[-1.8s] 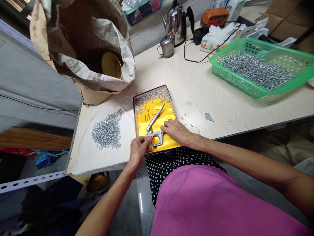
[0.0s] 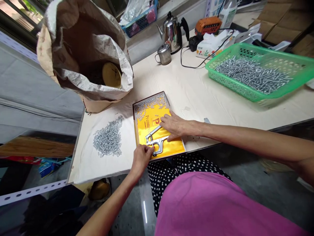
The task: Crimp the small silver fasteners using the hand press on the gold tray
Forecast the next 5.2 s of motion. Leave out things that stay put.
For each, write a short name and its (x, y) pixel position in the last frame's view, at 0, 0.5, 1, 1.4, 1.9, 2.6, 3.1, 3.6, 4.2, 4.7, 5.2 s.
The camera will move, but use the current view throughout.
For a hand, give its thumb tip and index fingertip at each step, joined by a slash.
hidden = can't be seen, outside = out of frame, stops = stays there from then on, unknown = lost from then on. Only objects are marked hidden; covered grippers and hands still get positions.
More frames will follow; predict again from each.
silver hand press pliers: (156, 138) (161, 137) (162, 137) (154, 137) (151, 118) (155, 140) stops
small silver fastener: hidden hidden hidden hidden hidden hidden (126, 131) (135, 138) (149, 148) stops
left hand: (154, 148)/(152, 155) (163, 141)/(162, 134) (163, 140)/(162, 139) (164, 143)/(166, 142) (117, 148)/(119, 147) (119, 136)/(119, 137) (126, 134)/(126, 136) (144, 148)/(147, 147) (153, 145)/(150, 150) (156, 147)/(151, 151) (154, 149)/(151, 153)
right hand: (166, 140)/(162, 128) (165, 138)/(165, 134) (165, 140)/(167, 136) (163, 129)/(163, 128) (157, 120)/(160, 121) (164, 141)/(167, 141) (164, 141)/(165, 140) (164, 140)/(165, 139) (165, 141)/(162, 143) stops

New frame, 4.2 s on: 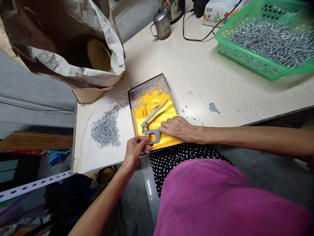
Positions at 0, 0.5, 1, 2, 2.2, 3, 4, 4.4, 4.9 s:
silver hand press pliers: (153, 128) (154, 128) (153, 128) (154, 129) (155, 129) (160, 127) (156, 121) (154, 123) (155, 125)
left hand: (153, 135)/(149, 140) (155, 136)/(151, 141) (154, 139)/(150, 143) (153, 140)/(149, 145) (152, 137)/(149, 139) (162, 131)/(161, 126) (117, 136)/(122, 138) (149, 134)/(148, 136) (154, 133)/(151, 137)
right hand: (165, 129)/(162, 132) (168, 129)/(164, 133) (166, 129)/(164, 132) (163, 131)/(159, 115) (164, 130)/(162, 121) (165, 129)/(165, 126) (166, 122)/(167, 124) (165, 124)/(164, 127) (166, 125)/(166, 129)

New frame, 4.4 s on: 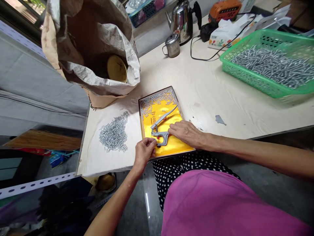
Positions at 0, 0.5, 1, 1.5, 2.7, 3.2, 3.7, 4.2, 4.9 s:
silver hand press pliers: (161, 130) (163, 132) (162, 132) (162, 134) (163, 134) (168, 133) (168, 133) (161, 135) (160, 121)
left hand: (157, 140)/(155, 143) (161, 140)/(158, 144) (159, 142)/(159, 145) (165, 143)/(160, 147) (163, 142)/(159, 138) (171, 135)/(170, 128) (171, 136)/(171, 130) (162, 138)/(164, 135) (124, 136)/(126, 138)
right hand: (172, 132)/(172, 135) (174, 133)/(173, 137) (174, 133)/(172, 137) (172, 132)/(171, 133) (172, 135)/(165, 122) (170, 135)/(172, 129) (171, 136)/(172, 129) (164, 121)/(164, 119) (172, 122)/(172, 126)

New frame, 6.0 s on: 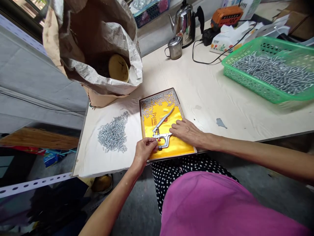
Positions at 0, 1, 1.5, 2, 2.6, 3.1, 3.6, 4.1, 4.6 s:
silver hand press pliers: (162, 132) (163, 133) (163, 134) (166, 133) (169, 133) (164, 133) (161, 138) (162, 131) (162, 135)
left hand: (161, 141)/(157, 142) (166, 144)/(158, 147) (166, 144)/(158, 147) (170, 139)/(167, 124) (171, 136)/(169, 135) (171, 141)/(173, 141) (127, 140)/(128, 139) (124, 141)/(126, 143) (155, 144)/(157, 144)
right hand: (172, 132)/(173, 134) (173, 135)/(172, 136) (171, 136)/(166, 122) (172, 137)/(167, 123) (174, 132)/(173, 134) (171, 121)/(172, 122) (173, 141)/(175, 139) (176, 130)/(176, 133) (175, 134)/(173, 136)

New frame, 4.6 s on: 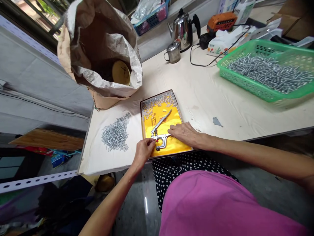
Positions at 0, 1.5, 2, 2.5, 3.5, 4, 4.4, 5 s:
silver hand press pliers: (161, 134) (162, 134) (163, 133) (168, 132) (161, 137) stops
small silver fastener: hidden hidden hidden hidden hidden hidden (153, 139) (159, 145)
left hand: (155, 142)/(156, 143) (164, 143)/(157, 148) (165, 139)/(160, 130) (169, 136)/(169, 134) (149, 138)/(148, 139) (125, 136)/(127, 138) (151, 140)/(152, 140) (163, 143)/(158, 148)
right hand: (173, 133)/(172, 135) (170, 136)/(166, 120) (170, 134)/(166, 123) (170, 133)/(172, 133) (171, 135)/(172, 137) stops

